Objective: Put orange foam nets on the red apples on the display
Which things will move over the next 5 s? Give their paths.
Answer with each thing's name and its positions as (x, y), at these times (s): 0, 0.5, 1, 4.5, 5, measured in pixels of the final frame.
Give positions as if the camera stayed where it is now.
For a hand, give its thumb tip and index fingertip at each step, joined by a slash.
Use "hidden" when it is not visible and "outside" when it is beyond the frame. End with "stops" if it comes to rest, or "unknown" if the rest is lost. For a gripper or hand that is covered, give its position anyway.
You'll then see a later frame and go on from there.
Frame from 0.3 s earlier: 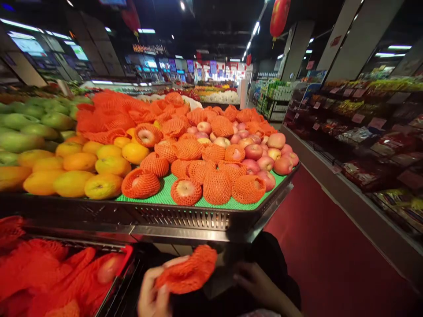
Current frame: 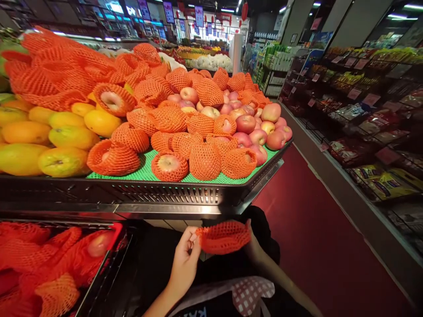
orange foam net: (223, 238) (215, 238) (215, 260) (236, 261) (237, 241)
left hand: (202, 234)/(203, 240) (197, 245)/(202, 243) (216, 251)/(216, 240) (198, 249)/(210, 228) unknown
right hand: (244, 217)/(222, 231) (224, 223)/(218, 219) (216, 235)/(218, 233) (212, 260)/(203, 226) (219, 228)/(220, 227)

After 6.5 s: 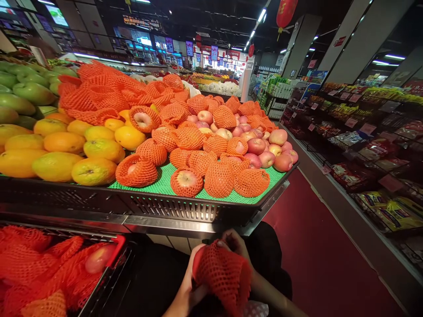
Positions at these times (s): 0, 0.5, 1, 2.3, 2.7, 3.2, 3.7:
orange foam net: (223, 275) (216, 271) (211, 261) (211, 258) (219, 265) (213, 266) (207, 270)
red apple: (205, 262) (207, 269) (204, 256) (216, 252) (221, 253) (215, 256) (212, 263)
right hand: (216, 243)/(223, 246) (212, 246)/(216, 251) (213, 256)/(204, 254) (231, 265)/(218, 241) (238, 259)/(227, 239) (227, 255)/(215, 244) (227, 248)/(226, 252)

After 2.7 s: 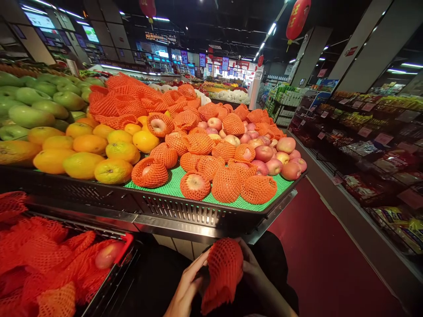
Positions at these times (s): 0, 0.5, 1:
orange foam net: (222, 272) (217, 272) (210, 276)
red apple: (225, 260) (219, 263) (215, 269)
left hand: (199, 274)/(208, 254) (210, 281)/(215, 250) (194, 272)/(206, 270)
right hand: (242, 267)/(232, 246) (231, 262)/(219, 250) (231, 255)/(230, 259)

